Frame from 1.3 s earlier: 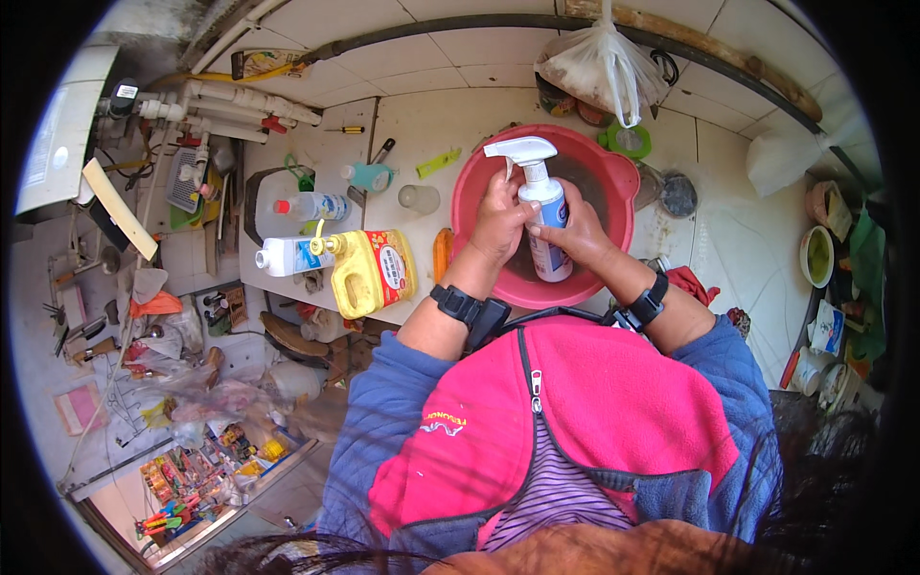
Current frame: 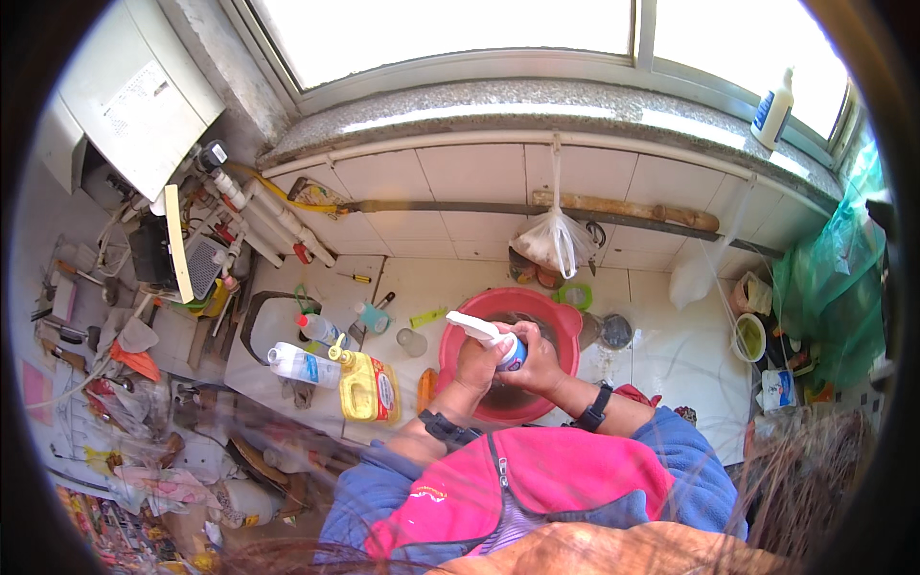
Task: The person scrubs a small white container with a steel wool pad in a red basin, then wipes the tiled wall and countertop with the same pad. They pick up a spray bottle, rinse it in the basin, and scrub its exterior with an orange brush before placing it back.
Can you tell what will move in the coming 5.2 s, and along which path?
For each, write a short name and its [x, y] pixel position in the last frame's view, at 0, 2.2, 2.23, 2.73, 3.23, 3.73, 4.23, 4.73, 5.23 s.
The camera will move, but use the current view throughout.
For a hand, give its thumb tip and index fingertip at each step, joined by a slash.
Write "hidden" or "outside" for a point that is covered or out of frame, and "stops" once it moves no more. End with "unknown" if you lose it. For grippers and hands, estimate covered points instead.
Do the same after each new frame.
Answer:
white spray bottle with blue label: [505, 348] [518, 348] [518, 350] [525, 355] [515, 357] [521, 358] [526, 352] stops
orange scrub brush: [425, 390] hidden hidden [428, 381] [456, 361] [484, 345] [475, 345] [495, 349] [483, 349]
left hand: [508, 342]/[505, 330] [463, 366]/[457, 349] [458, 370]/[451, 352] [430, 388]/[417, 374] [447, 369]/[444, 348] [476, 353]/[483, 337] [469, 353]/[473, 337] [493, 365]/[497, 350] [474, 347]/[484, 340]
right hand: [495, 371]/[515, 326] [516, 371]/[522, 334] [517, 371]/[524, 332] [516, 371]/[523, 336] [507, 370]/[511, 335] [513, 373]/[512, 336] [523, 359]/[514, 333] stops

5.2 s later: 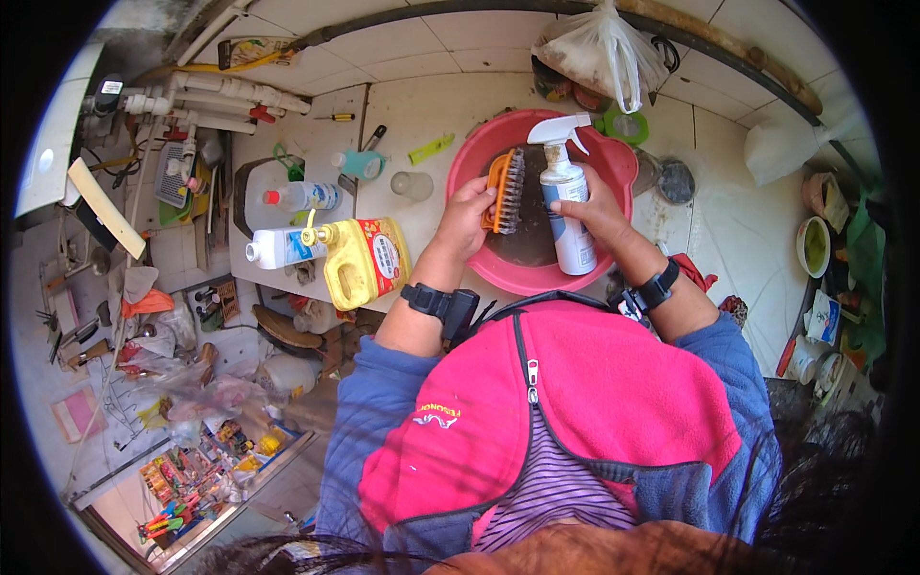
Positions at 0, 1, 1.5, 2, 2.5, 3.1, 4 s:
orange scrub brush: [505, 191] [528, 175] [516, 175] [519, 191] [523, 170] [536, 176] [516, 182]
left hand: [493, 189]/[506, 177] [512, 192]/[516, 167] [503, 189]/[508, 166] [511, 194]/[511, 173] [504, 172]/[512, 149] [527, 189]/[540, 168] [505, 194]/[511, 172]

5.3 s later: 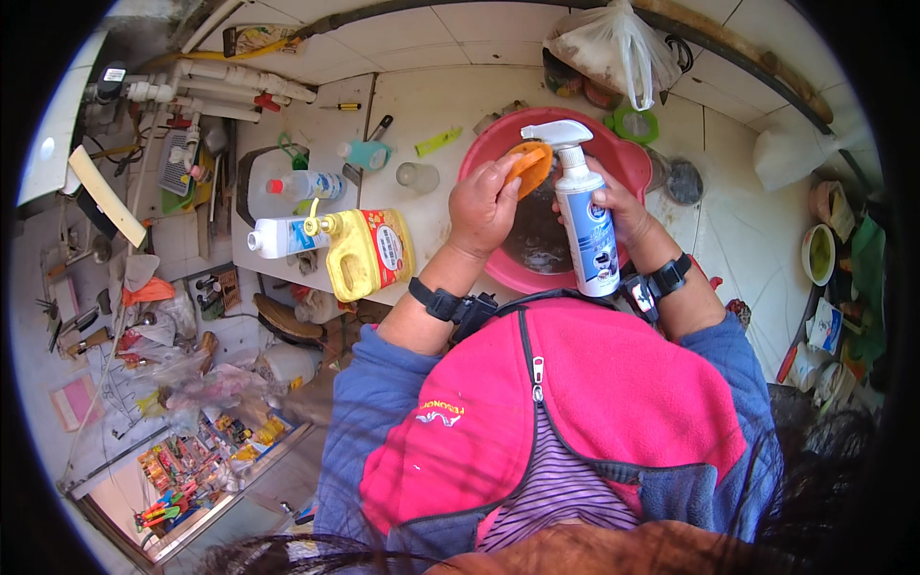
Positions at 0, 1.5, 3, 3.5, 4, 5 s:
white spray bottle with blue label: [584, 211] [548, 209] [562, 212] [569, 206] [549, 217] [538, 199]
orange scrub brush: [528, 168] [517, 183] [427, 229] [439, 239] stops
left hand: [522, 180]/[525, 155] [509, 206]/[510, 179] [430, 237]/[412, 217] [487, 192]/[482, 174] [547, 180]/[556, 181] [522, 172]/[527, 142]
right hand: [597, 194]/[560, 162] [534, 195]/[559, 184] [542, 201]/[561, 169] [552, 196]/[574, 168] [548, 181]/[542, 189] [529, 245]/[535, 184]

